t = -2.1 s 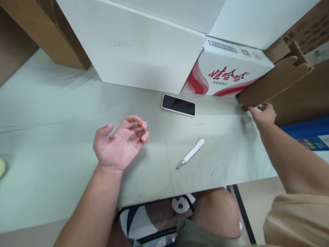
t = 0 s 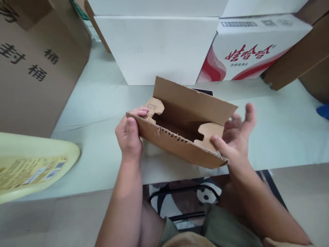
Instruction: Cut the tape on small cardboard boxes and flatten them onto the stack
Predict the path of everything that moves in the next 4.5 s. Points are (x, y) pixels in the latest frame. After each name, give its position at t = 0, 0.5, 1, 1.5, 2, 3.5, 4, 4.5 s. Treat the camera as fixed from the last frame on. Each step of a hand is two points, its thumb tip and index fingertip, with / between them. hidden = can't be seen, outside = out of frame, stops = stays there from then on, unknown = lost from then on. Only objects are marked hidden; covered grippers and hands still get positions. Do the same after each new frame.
small cardboard box with torn surface: (181, 125) (193, 133) (179, 99) (196, 121) (182, 136) (177, 132) hidden hidden
white utility knife: (213, 140) (213, 140) (213, 140) (213, 140) (213, 140) (274, 129) (260, 172) (268, 182)
left hand: (127, 117)/(146, 116) (159, 114)/(160, 111) (126, 110)/(131, 113) (171, 132)/(167, 151) (159, 126)/(144, 109) (149, 122)/(146, 113) unknown
right hand: (209, 137)/(230, 110) (225, 149)/(217, 137) (211, 155)/(201, 130) (225, 150)/(213, 137) (202, 169)/(193, 159) (264, 145)/(262, 135) (234, 160)/(221, 161) (232, 166)/(221, 165)

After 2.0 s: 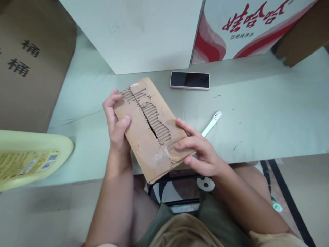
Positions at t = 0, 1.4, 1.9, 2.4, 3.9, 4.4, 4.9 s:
small cardboard box with torn surface: (152, 128) (161, 122) hidden hidden (163, 127) (161, 126) (165, 125)
white utility knife: (210, 126) (257, 121) (232, 172) (241, 182) hidden (217, 130) (202, 114)
left hand: (131, 117)/(119, 100) (126, 114)/(125, 104) unknown
right hand: (180, 163)/(172, 153) (249, 137)/(247, 125) (211, 155)/(199, 155) (209, 161)/(197, 159) unknown

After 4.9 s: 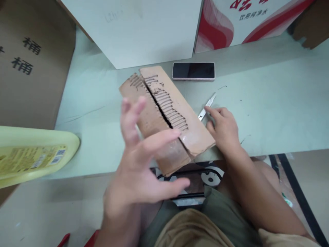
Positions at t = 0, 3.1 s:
small cardboard box with torn surface: (166, 117) (157, 150)
white utility knife: (207, 107) (204, 114)
left hand: (185, 175)/(178, 129) (102, 118)/(110, 130)
right hand: (210, 121)/(204, 108) (219, 111)/(211, 102)

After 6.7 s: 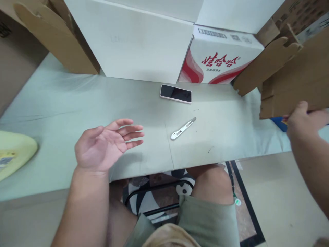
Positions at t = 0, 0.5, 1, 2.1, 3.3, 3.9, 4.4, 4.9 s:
small cardboard box with torn surface: (297, 79) (264, 75) (234, 92) stops
small cardboard box with clear tape patches: (61, 41) (61, 41) (61, 41) (37, 67) (156, 130) (154, 134) (154, 110) (156, 125)
left hand: (99, 125)/(128, 124) (116, 123)/(142, 122) (102, 121)/(126, 121) (11, 126)/(12, 126) (125, 107)/(121, 95) (122, 113)/(126, 107) (112, 107)/(126, 123) (128, 120)/(123, 112)
right hand: (297, 105)/(296, 106) (260, 89)/(258, 88) (272, 92)/(268, 89) (73, 68)/(66, 75) (189, 150)/(180, 138) (192, 152)/(179, 128) (168, 158)/(172, 130) (178, 155)/(173, 143)

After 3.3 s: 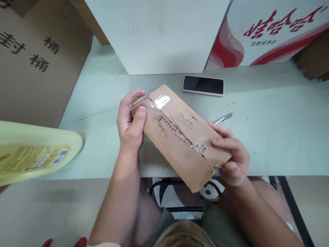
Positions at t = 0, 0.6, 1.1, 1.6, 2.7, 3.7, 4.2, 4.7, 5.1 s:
small cardboard box with clear tape patches: (180, 136) (176, 138) (175, 108) (178, 127) (170, 143) stops
white utility knife: (220, 121) (220, 121) (220, 121) (220, 121) (213, 129) (226, 160) (252, 220) (251, 218) (257, 215)
left hand: (144, 107)/(139, 93) (141, 114)/(145, 106) (132, 107)/(147, 121) (148, 120)/(143, 110) (130, 118)/(130, 114) (129, 117)/(131, 114) (129, 119)/(132, 116) (130, 118)/(132, 117) (131, 116)/(133, 115)
right hand: (223, 163)/(210, 144) (228, 166)/(209, 130) (193, 166)/(201, 136) (208, 166)/(201, 151) (211, 136)/(208, 131) unknown

